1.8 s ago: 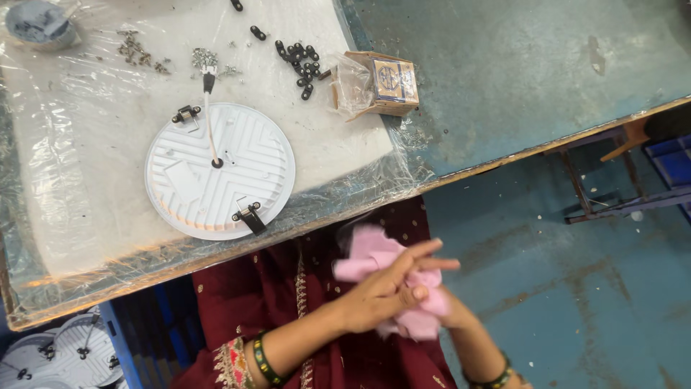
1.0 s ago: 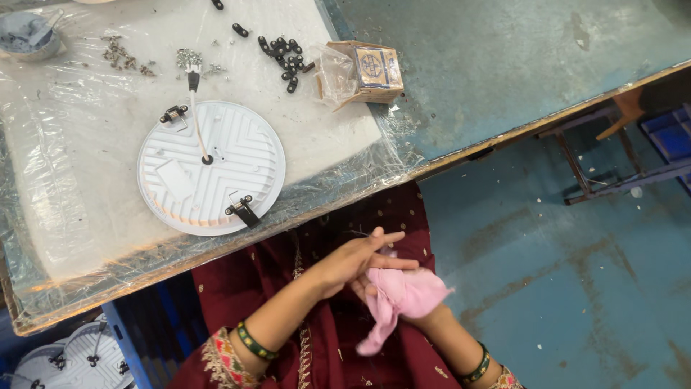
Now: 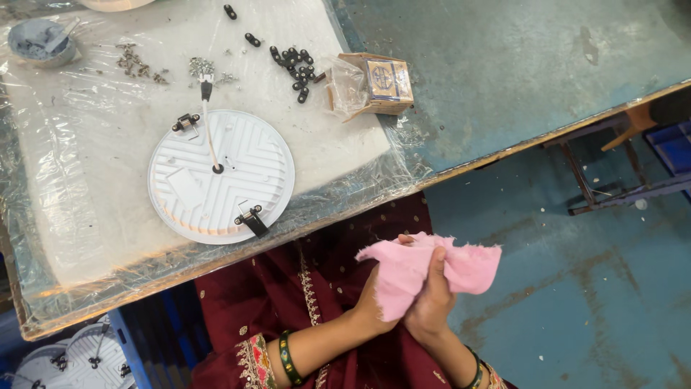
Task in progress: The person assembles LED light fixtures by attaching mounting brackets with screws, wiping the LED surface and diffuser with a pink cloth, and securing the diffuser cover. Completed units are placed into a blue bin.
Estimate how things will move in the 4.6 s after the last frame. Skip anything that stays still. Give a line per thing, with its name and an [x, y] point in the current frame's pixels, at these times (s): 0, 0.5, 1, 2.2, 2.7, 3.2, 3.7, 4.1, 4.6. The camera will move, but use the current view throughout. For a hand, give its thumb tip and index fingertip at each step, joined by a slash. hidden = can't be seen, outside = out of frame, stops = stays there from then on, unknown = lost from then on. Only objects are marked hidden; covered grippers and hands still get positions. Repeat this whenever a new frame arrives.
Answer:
pink cloth: [423, 270] [534, 234] [462, 257] [561, 189] [453, 62] [448, 67] stops
white cable with black connector: [207, 124] [207, 124] [207, 124] [207, 124] [207, 124] [207, 124] [207, 124] [207, 124] [258, 138]
left hand: [422, 279]/[423, 252] [345, 217]/[374, 207] [458, 282]/[464, 197] [395, 309]/[401, 264] [243, 236]/[258, 220] [150, 153]/[147, 143] [161, 149]/[147, 136] [200, 157]/[186, 136] [236, 165]/[247, 150]
right hand: [445, 252]/[416, 239] [586, 230]/[536, 206] [472, 281]/[450, 221] [458, 173]/[507, 115] [452, 112]/[469, 81] [342, 226]/[343, 212] [359, 234]/[362, 220] [332, 246]/[330, 224] [329, 158]/[329, 150]

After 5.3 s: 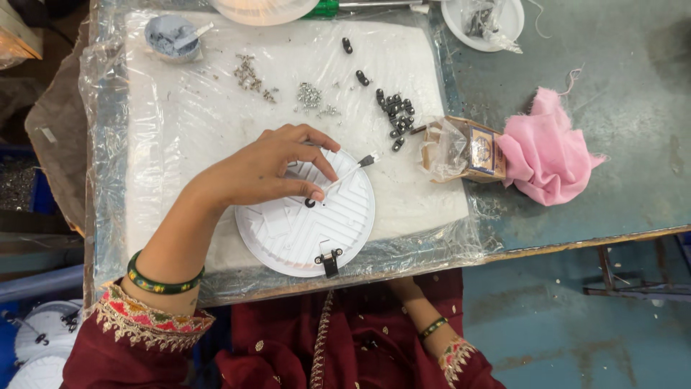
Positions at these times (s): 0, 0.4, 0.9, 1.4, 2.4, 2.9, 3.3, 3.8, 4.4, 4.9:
white cable with black connector: [344, 177] [342, 180] [337, 178] [342, 181] [341, 185] [344, 191] [350, 190] [350, 194] [344, 202] [349, 199]
right hand: [380, 271]/[382, 265] [381, 274]/[384, 265] [345, 274]/[344, 257] [326, 294]/[326, 280] [358, 194]/[348, 172] [362, 186]/[359, 177] [371, 191]/[361, 181] [360, 208]/[357, 185] [376, 209]/[352, 199] [341, 242]/[341, 201]

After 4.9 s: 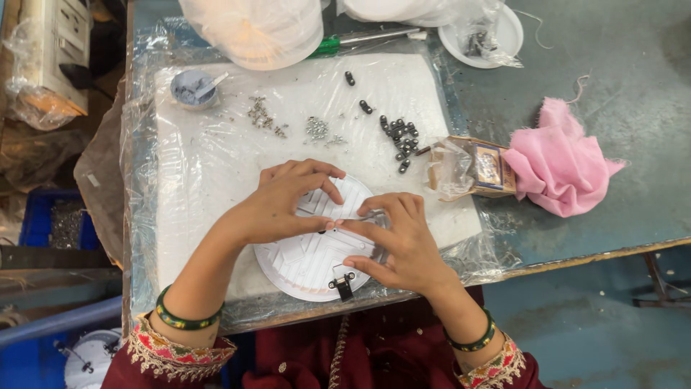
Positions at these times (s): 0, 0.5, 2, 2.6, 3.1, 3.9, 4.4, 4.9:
small black cable clamp: [366, 107] [366, 107] hidden hidden [222, 196] [223, 201] [306, 229] [330, 234]
white cable with black connector: [351, 223] [357, 232] [343, 232] [344, 232] [340, 233] [341, 233] [348, 235] [357, 232]
left hand: [329, 231]/[336, 206] [339, 143]/[333, 148] [371, 138]/[369, 119] [304, 144]/[307, 128] [227, 206]/[224, 186] [226, 211]/[220, 194] [304, 245]/[299, 219] [333, 254]/[329, 231]
right hand: [345, 265]/[342, 225] [354, 267]/[353, 231] [351, 268]/[343, 234] [351, 265]/[344, 233] [347, 265]/[340, 233] [349, 266]/[343, 232] [352, 268]/[353, 234] [357, 264]/[364, 233]

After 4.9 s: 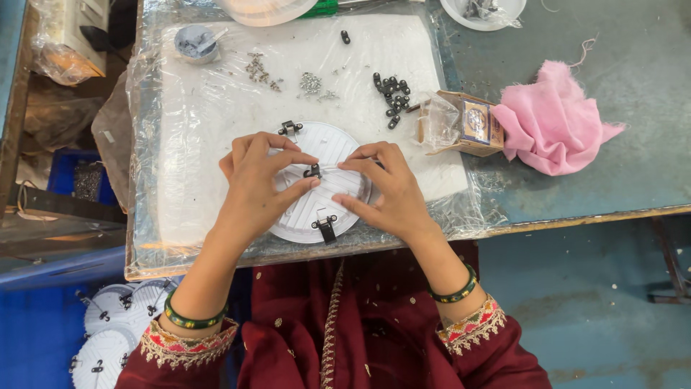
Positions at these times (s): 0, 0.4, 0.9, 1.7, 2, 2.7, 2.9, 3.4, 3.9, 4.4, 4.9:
white cable with black connector: [338, 166] [344, 169] [343, 173] [344, 174] [345, 172] [340, 171] [340, 170] [342, 170] [343, 169] [356, 165] [356, 165]
left hand: [316, 188]/[313, 166] [314, 180]/[312, 166] [314, 177]/[310, 166] [315, 184]/[310, 162] [316, 189]/[310, 167] [318, 188]/[309, 168] [318, 185]/[309, 167] [316, 172]/[320, 162] [312, 170]/[321, 166] [310, 166]/[320, 166] [317, 175]/[329, 171]
right hand: [338, 197]/[344, 167] [355, 175]/[358, 163] [359, 181]/[358, 172] [359, 179]/[358, 170] [365, 168]/[364, 158] [342, 183]/[332, 162] [322, 200]/[313, 168] [322, 197]/[318, 167] [326, 190]/[328, 165] [381, 269]/[381, 260] [394, 235]/[398, 222]

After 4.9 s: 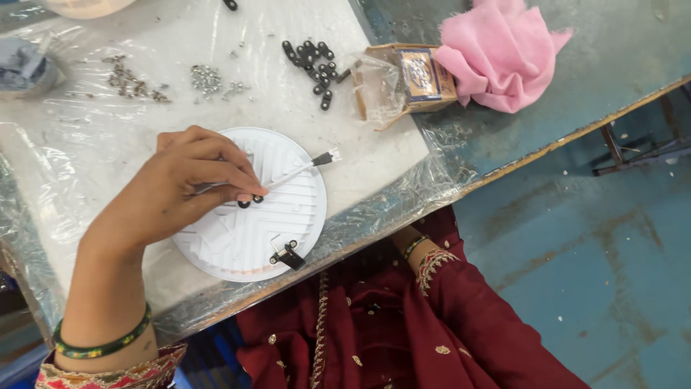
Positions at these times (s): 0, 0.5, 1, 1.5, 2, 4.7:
small black cable clamp: [257, 197] [257, 199] [256, 190] [251, 196] [259, 193] [255, 181]
left hand: [245, 203]/[258, 193] [247, 205]/[259, 195] [245, 200]/[256, 188] [241, 201]/[253, 190] [246, 198]/[256, 191] [240, 189]/[243, 176]
right hand: [353, 204]/[354, 189] [352, 205]/[354, 188] [351, 214]/[354, 193] [306, 279]/[310, 276] [305, 203]/[302, 201] unknown

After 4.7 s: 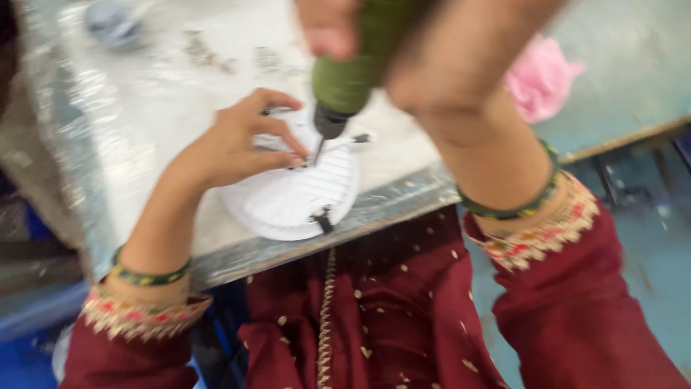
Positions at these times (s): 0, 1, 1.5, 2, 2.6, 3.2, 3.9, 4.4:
green electric screwdriver: hidden [401, 38] [385, 41] [369, 58] [374, 55] [398, 48] [320, 91] [343, 133]
left hand: [293, 165]/[297, 155] [302, 164]/[306, 156] [299, 167]/[304, 157] [298, 167]/[303, 157] [295, 170]/[306, 157] [288, 185]/[316, 151] [286, 203]/[308, 130] [285, 207]/[302, 115]

